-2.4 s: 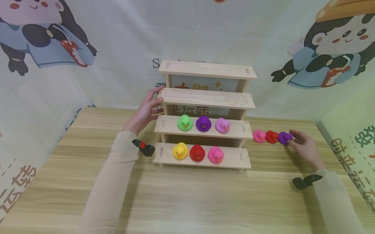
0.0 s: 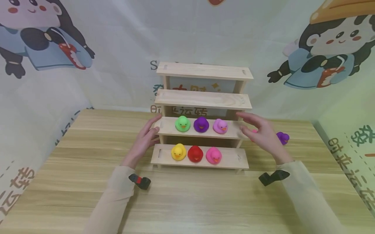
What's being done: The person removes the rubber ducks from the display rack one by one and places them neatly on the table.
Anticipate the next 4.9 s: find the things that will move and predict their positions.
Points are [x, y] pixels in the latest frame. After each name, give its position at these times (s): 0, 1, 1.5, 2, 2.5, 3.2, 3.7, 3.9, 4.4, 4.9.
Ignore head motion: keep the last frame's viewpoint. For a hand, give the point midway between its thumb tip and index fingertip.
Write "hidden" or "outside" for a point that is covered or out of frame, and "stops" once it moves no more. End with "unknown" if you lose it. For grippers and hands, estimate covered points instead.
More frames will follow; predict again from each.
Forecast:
light pink rubber duck: [220, 126] [221, 126] [223, 127] [229, 128] [236, 129] [247, 128] [257, 128] [260, 130] [264, 135] [264, 141]
right hand: [230, 121] [215, 125] [218, 125] [223, 126] [229, 126] [240, 126] [249, 127] [251, 129] [256, 134] [255, 140]

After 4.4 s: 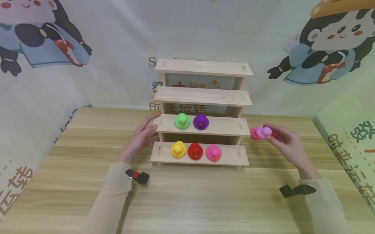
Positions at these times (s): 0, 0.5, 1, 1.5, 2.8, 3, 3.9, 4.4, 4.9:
light pink rubber duck: [264, 132] [264, 139] [262, 144] stops
right hand: [255, 131] [255, 137] [254, 141] [253, 144] [255, 133] [253, 131] [233, 122] [220, 118] [208, 117]

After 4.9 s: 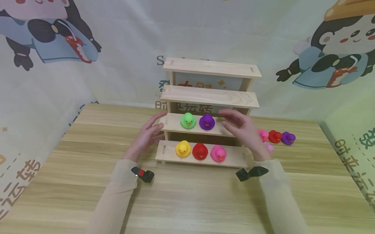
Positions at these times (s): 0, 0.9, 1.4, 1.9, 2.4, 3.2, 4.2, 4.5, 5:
purple rubber duck: [207, 122] [207, 122] [211, 123] [218, 123] [228, 124] [246, 125] [262, 128] [266, 131] [272, 138]
right hand: [214, 118] [202, 121] [206, 120] [212, 119] [222, 119] [239, 121] [255, 125] [258, 127] [264, 133]

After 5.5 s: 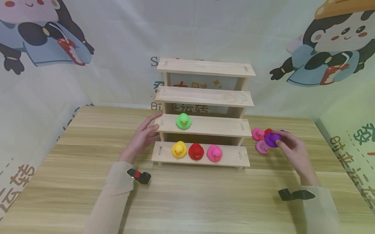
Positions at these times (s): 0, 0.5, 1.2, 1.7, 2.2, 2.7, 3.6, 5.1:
purple rubber duck: [272, 140] [277, 142] [277, 147] stops
right hand: [264, 135] [267, 137] [268, 141] [267, 142] [268, 140] [266, 136] [255, 130] [221, 120]

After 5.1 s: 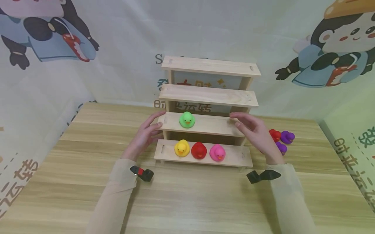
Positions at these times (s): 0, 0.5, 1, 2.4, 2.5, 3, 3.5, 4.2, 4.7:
green rubber duck: [187, 120] [187, 120] [187, 120] [189, 121] [190, 120] [197, 120] [208, 120] [224, 123] [236, 124]
right hand: [225, 120] [211, 119] [196, 118] [185, 119] [185, 118] [192, 118] [203, 118] [219, 120] [230, 121]

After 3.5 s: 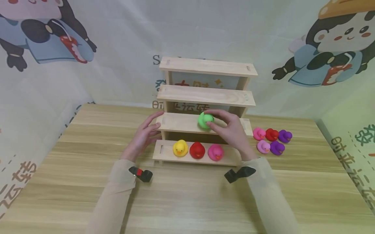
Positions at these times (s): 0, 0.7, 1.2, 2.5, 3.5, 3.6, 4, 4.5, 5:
green rubber duck: [206, 120] [222, 123] [234, 123] [270, 126] [293, 137] [294, 138] [296, 143] [293, 148] [291, 150]
left hand: [159, 117] [159, 117] [159, 117] [159, 117] [159, 118] [158, 118] [152, 121] [150, 125] [151, 129]
right hand: [201, 118] [216, 120] [227, 120] [261, 123] [282, 133] [283, 133] [285, 139] [282, 143] [282, 145]

